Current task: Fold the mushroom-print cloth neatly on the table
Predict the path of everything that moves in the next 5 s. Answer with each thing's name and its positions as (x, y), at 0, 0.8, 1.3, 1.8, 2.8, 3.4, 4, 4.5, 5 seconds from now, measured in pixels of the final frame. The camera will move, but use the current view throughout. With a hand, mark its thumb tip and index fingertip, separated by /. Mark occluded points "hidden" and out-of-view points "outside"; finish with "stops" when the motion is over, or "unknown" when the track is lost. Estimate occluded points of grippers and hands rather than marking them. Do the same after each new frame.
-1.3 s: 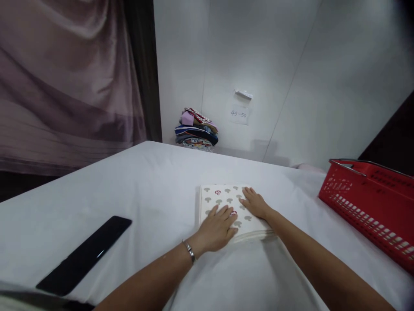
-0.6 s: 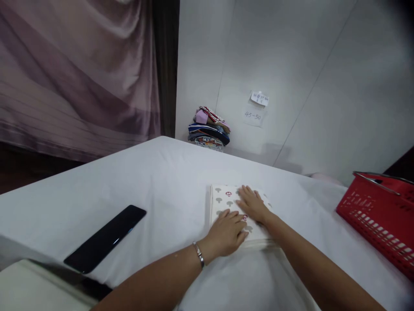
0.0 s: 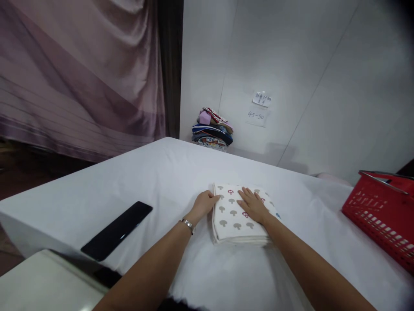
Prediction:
left hand: (219, 196)/(214, 201) (223, 199)/(216, 209) (224, 212)/(219, 222) (229, 225)/(224, 236) (223, 212)/(215, 224) (221, 195)/(217, 204) (219, 187)/(215, 190) (231, 199)/(228, 189) (230, 199)/(224, 188)

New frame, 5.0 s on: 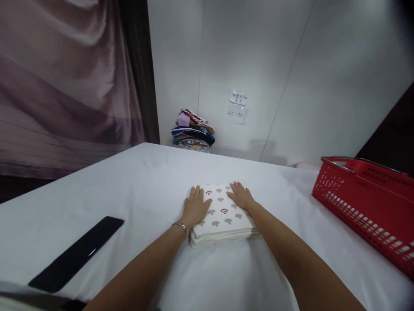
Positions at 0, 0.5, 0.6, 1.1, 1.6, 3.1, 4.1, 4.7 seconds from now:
folded white mushroom-print cloth: (221, 210) (226, 211) (226, 211) (235, 206) stops
left hand: (210, 199)/(203, 190) (208, 198)/(204, 191) (208, 198)/(204, 190) (212, 204)/(213, 196) (220, 225)/(224, 224) (222, 227)/(226, 219) (223, 232)/(224, 234) (223, 231)/(221, 237)
right hand: (228, 192)/(230, 184) (248, 205)/(253, 197) (247, 207)/(252, 199) (263, 197)/(261, 192) (232, 237)/(228, 231) (235, 236)/(231, 230) (237, 234)/(231, 227) (233, 238)/(226, 231)

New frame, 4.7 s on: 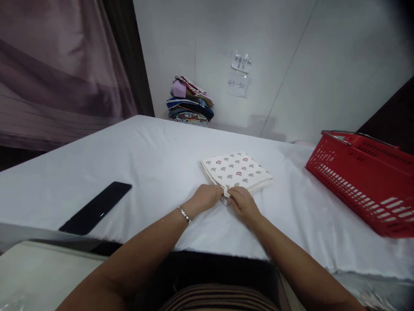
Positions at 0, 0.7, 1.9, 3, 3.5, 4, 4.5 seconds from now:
left hand: (222, 194)/(220, 199) (213, 179)/(212, 183) (202, 157)/(199, 161) (236, 190)/(235, 173) (236, 192)/(235, 174) (236, 192)/(243, 187) (236, 192)/(243, 187)
right hand: (231, 199)/(225, 194) (229, 204)/(223, 199) (228, 202)/(221, 198) (254, 178)/(253, 172) (258, 167)/(260, 171) (258, 168)/(262, 173) (257, 168)/(260, 171)

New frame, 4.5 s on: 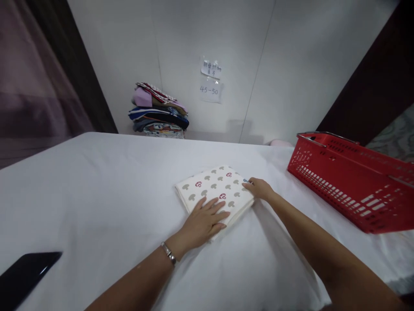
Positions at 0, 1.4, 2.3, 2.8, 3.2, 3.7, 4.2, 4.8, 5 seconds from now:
right hand: (243, 183)/(246, 185) (228, 182)/(230, 172) (257, 200)/(255, 202) (249, 206)/(242, 202) (245, 206)/(239, 202) (245, 205)/(239, 204) (245, 207)/(238, 200) (246, 208)/(240, 206) (246, 207)/(239, 207)

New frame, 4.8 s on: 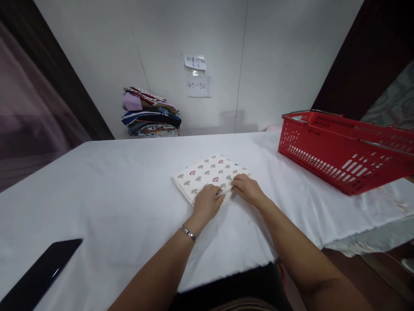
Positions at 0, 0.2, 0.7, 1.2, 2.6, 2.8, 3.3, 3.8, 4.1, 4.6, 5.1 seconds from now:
left hand: (223, 195)/(222, 194) (222, 194)/(223, 196) (224, 197)/(223, 195) (223, 197)/(223, 194) (221, 193)/(221, 197) (221, 193)/(221, 198) (224, 198)/(222, 197) (224, 199)/(222, 199) (224, 200)/(223, 200) stops
right hand: (236, 187)/(230, 187) (236, 187)/(230, 187) (247, 178)/(241, 174) (248, 177)/(245, 171) (239, 183)/(234, 179) (240, 181)/(235, 180) (241, 181)/(237, 179) (241, 184)/(236, 182) (238, 169)/(234, 167) (227, 175)/(226, 168) (208, 171)/(209, 163)

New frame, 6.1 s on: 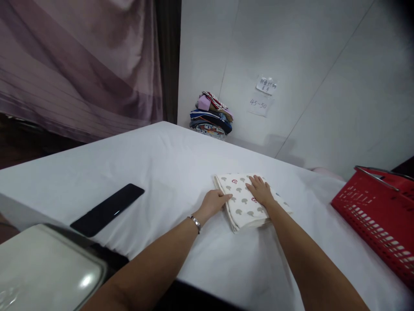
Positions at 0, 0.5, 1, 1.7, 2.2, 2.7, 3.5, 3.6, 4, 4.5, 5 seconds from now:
left hand: (232, 195)/(224, 202) (232, 196)/(224, 203) (232, 197)/(228, 203) (231, 200)/(226, 206) (227, 199)/(225, 203) (228, 200)/(228, 205) (227, 211)/(222, 212) (225, 209)/(221, 210) (224, 207)/(219, 212) (228, 193)/(222, 198) (229, 192)/(222, 199)

